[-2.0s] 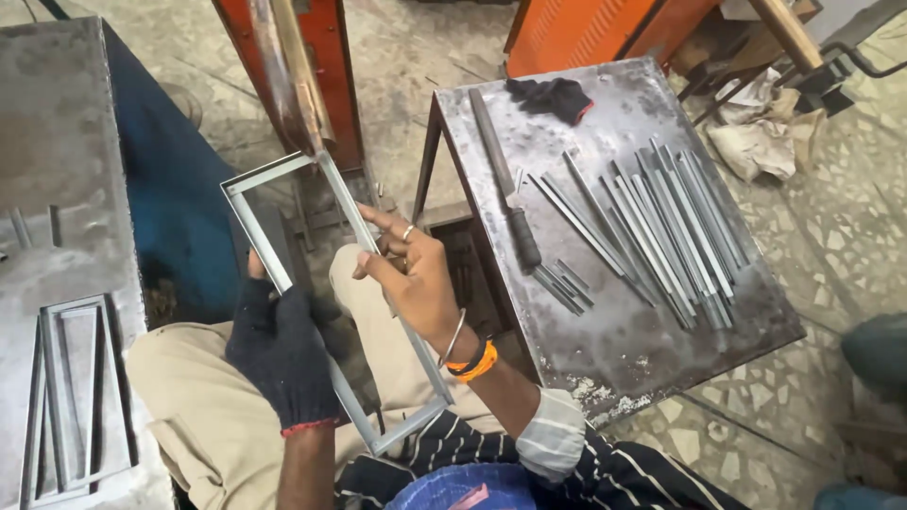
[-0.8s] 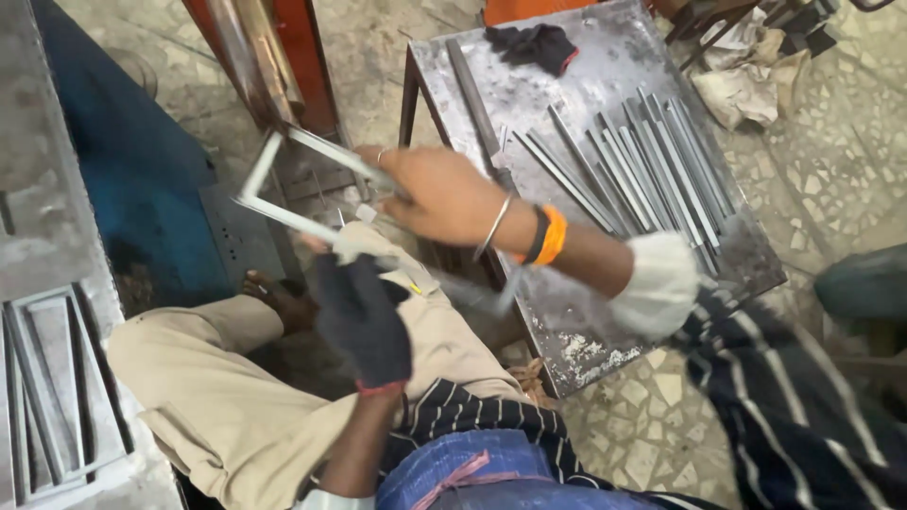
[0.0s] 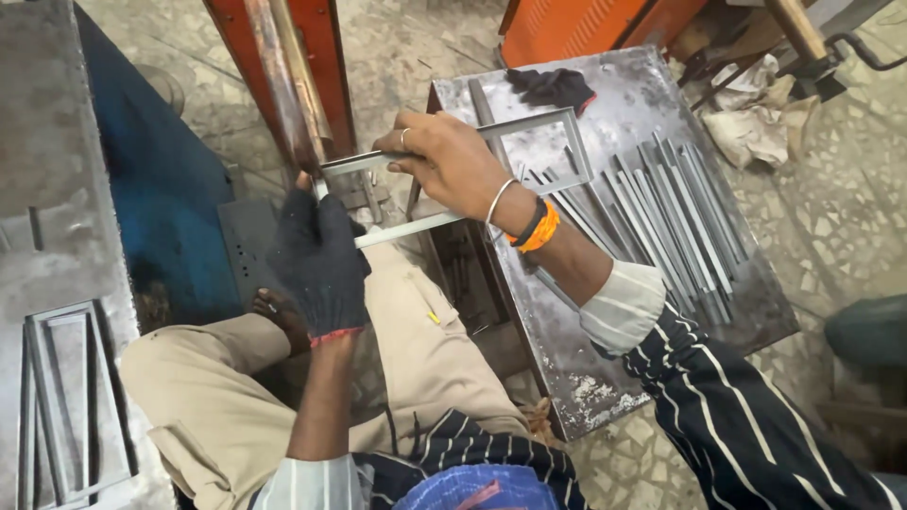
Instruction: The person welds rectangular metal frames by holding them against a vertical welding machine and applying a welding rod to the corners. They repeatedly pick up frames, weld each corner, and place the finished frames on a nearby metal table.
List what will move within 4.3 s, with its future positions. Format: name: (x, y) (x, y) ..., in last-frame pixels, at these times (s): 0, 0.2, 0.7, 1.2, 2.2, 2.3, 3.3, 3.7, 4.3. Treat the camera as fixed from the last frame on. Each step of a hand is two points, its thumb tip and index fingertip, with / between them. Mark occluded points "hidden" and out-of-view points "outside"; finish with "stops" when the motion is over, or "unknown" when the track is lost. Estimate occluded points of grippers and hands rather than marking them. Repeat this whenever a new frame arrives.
rectangular metal frame: (453, 177) (454, 180) (451, 183) (444, 207) (243, 311) (234, 313) (170, 284) (170, 277) (177, 297)
left hand: (332, 203)/(314, 177) (329, 204)/(310, 175) (331, 205)/(311, 183) (331, 220)/(304, 188) (268, 226)/(312, 229) (214, 237)/(273, 270) (145, 200)/(218, 252) (142, 193)/(216, 250) (235, 214)/(272, 251)
right hand: (392, 164)/(378, 146) (394, 166)/(379, 151) (398, 172)/(381, 154) (393, 189)/(376, 169) (384, 255)/(386, 202) (376, 252)/(376, 201) (339, 200)/(327, 166) (337, 198)/(326, 164) (340, 217)/(358, 149)

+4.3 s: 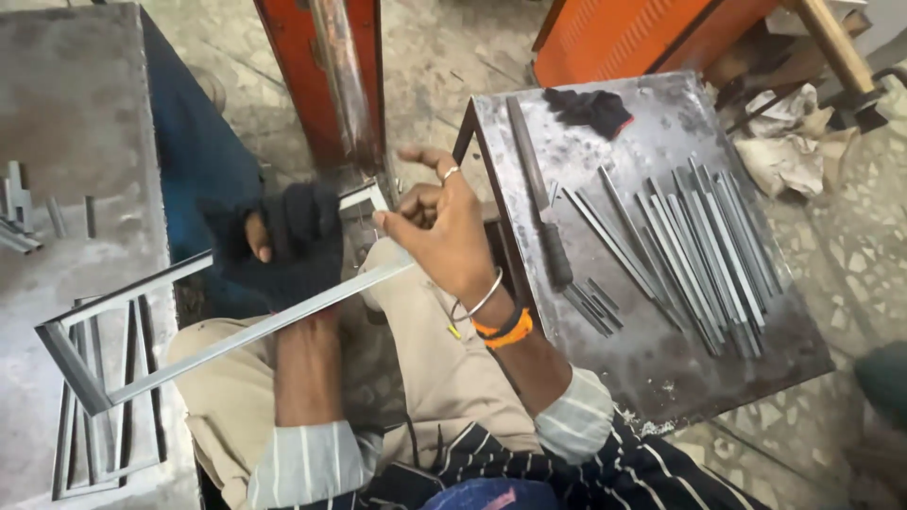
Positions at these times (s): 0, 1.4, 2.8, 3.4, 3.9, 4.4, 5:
rectangular metal frame: (227, 290) hidden hidden (104, 390) stops
rectangular metal frame: hidden hidden (612, 222) (310, 284) (225, 292) (190, 275) (204, 270)
short metal strip: hidden (578, 276) (506, 198) (435, 231) (388, 229) (355, 208) (367, 210)
left hand: (281, 212)/(310, 250) (389, 292)/(383, 284) (495, 215)/(495, 213) (383, 240)/(384, 228) (329, 242)/(333, 224) (299, 217)/(302, 200) (306, 224)/(307, 207)
right hand: (379, 221)/(401, 156) (580, 243)/(582, 242) (606, 248)/(611, 246) (440, 254)/(434, 206) (391, 253)/(380, 202) (357, 230)/(346, 183) (370, 236)/(377, 164)

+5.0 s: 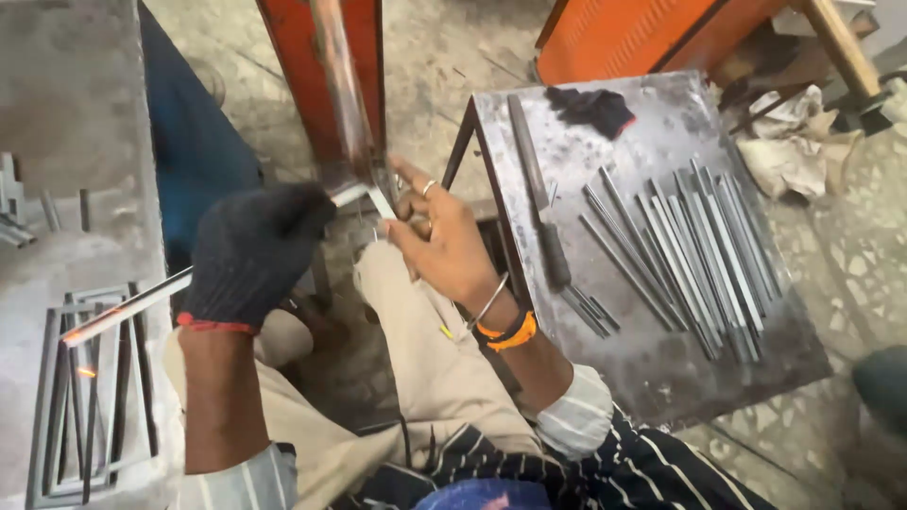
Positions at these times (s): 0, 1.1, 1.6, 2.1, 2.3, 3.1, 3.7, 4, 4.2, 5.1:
rectangular metal frame: (220, 265) (572, 284) (625, 288) (501, 253) (488, 228) (504, 192) (507, 189) (512, 186) (511, 182) (509, 192)
short metal strip: hidden hidden hidden (451, 236) (406, 239) (373, 204) hidden hidden hidden hidden
left hand: (322, 220)/(323, 203) (515, 275)/(509, 259) (527, 268)/(521, 252) (476, 265)/(462, 232) (415, 254)/(399, 228) (381, 212)/(367, 185) (382, 209)/(368, 189) (386, 210)/(367, 179) (386, 205)/(365, 168) (395, 216)/(359, 182)
right hand: (385, 233)/(393, 161) (545, 283)/(535, 253) (614, 280)/(614, 272) (482, 260)/(492, 253) (479, 239)/(490, 215) (462, 199)/(463, 179) (462, 196)/(470, 178) (467, 193)/(472, 176) (468, 188)/(475, 170) (467, 198)/(474, 180)

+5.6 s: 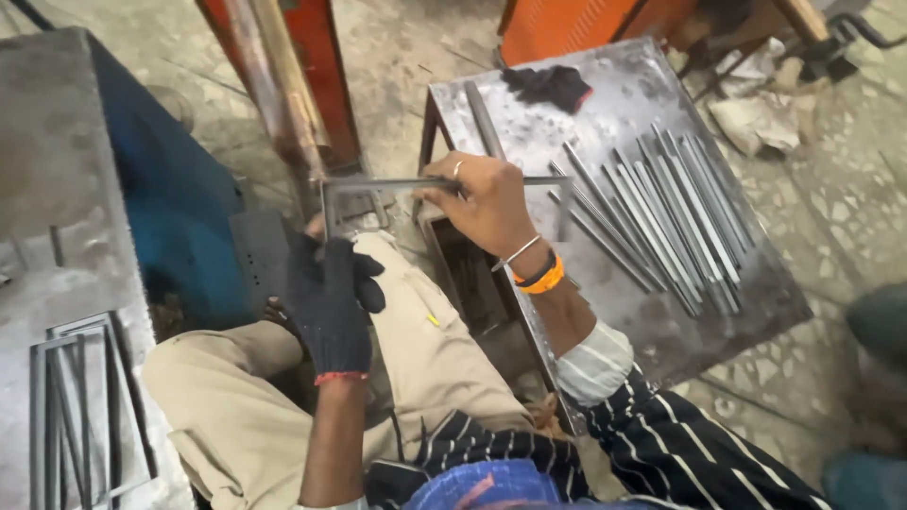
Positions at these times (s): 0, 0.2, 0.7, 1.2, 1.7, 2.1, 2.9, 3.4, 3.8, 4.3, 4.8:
rectangular metal frame: (446, 184) (502, 173) (432, 243) (467, 261) (402, 307) (374, 320) (327, 306) (317, 296) (402, 205) (420, 184) (429, 187)
long metal strip: (601, 244) (601, 244) (601, 244) (611, 210) (501, 257) (413, 299) (361, 281) (359, 273) hidden hidden hidden
left hand: (343, 243)/(339, 235) (456, 270)/(469, 280) (432, 231)/(440, 227) (454, 238)/(462, 236) (399, 265)/(363, 217) (333, 297)/(291, 250) (280, 279)/(243, 242) (299, 284)/(256, 250) (403, 283)/(379, 264) (318, 208)/(285, 189) (315, 207)/(297, 188)
right hand: (416, 200)/(427, 184) (490, 165)/(473, 171) (523, 253)/(523, 254) (590, 201)/(597, 205) (483, 237)/(490, 200) (396, 287)/(393, 241) (347, 274)/(340, 227) (348, 271)/(338, 225) (398, 207)/(363, 155) (355, 176)/(338, 156) (357, 182)/(338, 163)

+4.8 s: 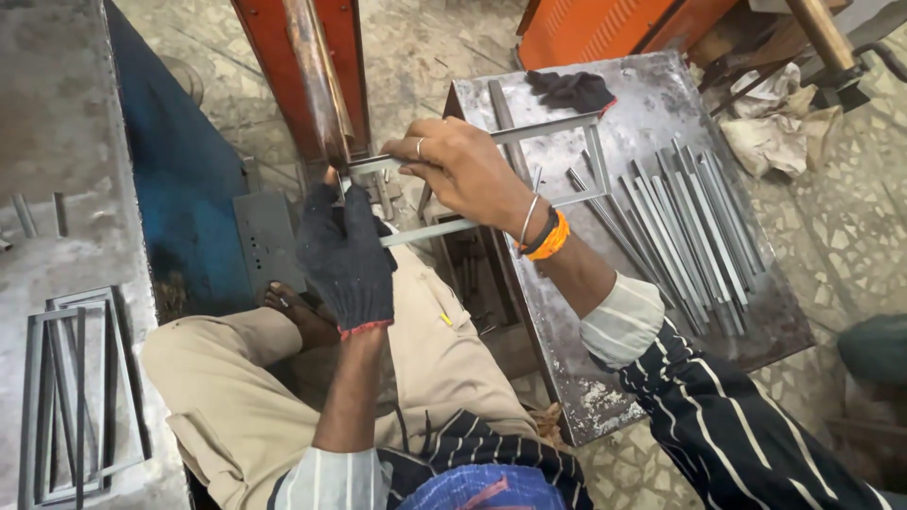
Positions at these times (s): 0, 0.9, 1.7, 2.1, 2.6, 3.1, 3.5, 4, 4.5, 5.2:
rectangular metal frame: (475, 181) (478, 199) (369, 280) (347, 289) (341, 293) (320, 290) (275, 302) (211, 281) stops
left hand: (356, 192)/(337, 171) (362, 201)/(345, 185) (395, 223)/(394, 200) (427, 224)/(432, 209) (410, 223)/(416, 209) (326, 223)/(357, 236) (217, 236)/(275, 288) (162, 203)/(225, 263) stops
right hand: (402, 170)/(385, 148) (410, 180)/(389, 162) (340, 264)/(318, 231) (482, 214)/(477, 184) (475, 227)/(479, 180) (455, 230)/(447, 205) (402, 220)/(402, 199) (359, 186)/(355, 170) stops

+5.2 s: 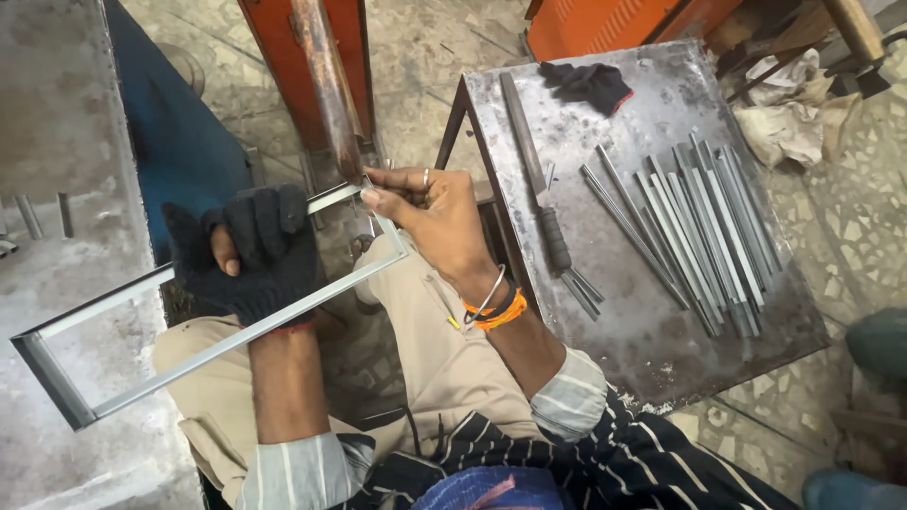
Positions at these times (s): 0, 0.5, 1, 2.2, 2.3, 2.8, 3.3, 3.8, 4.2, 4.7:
long metal strip: hidden hidden (634, 227) (634, 227) (641, 215) (611, 212) (623, 207) stops
long metal strip: hidden hidden hidden hidden (631, 219) (607, 211) (629, 226) stops
short metal strip: hidden hidden (578, 276) (578, 276) (578, 276) (578, 276) (569, 245) (491, 179) (510, 195) (508, 200)
left hand: (160, 217)/(229, 282) (161, 217)/(228, 281) (158, 227)/(223, 288) (289, 295)/(270, 296) (354, 272)/(336, 268) (516, 254)/(507, 237) (532, 223)/(532, 215) (506, 206)/(508, 214) (521, 218)/(520, 228) (521, 222)/(518, 236)
right hand: (369, 198)/(367, 178) (365, 197)/(363, 175) (362, 201)/(375, 160) (600, 223)/(602, 222) (617, 219)/(626, 214) (605, 218)/(610, 219) (577, 238)/(584, 228) (585, 257)/(594, 252) (585, 266)/(594, 267) (588, 266)/(597, 264)

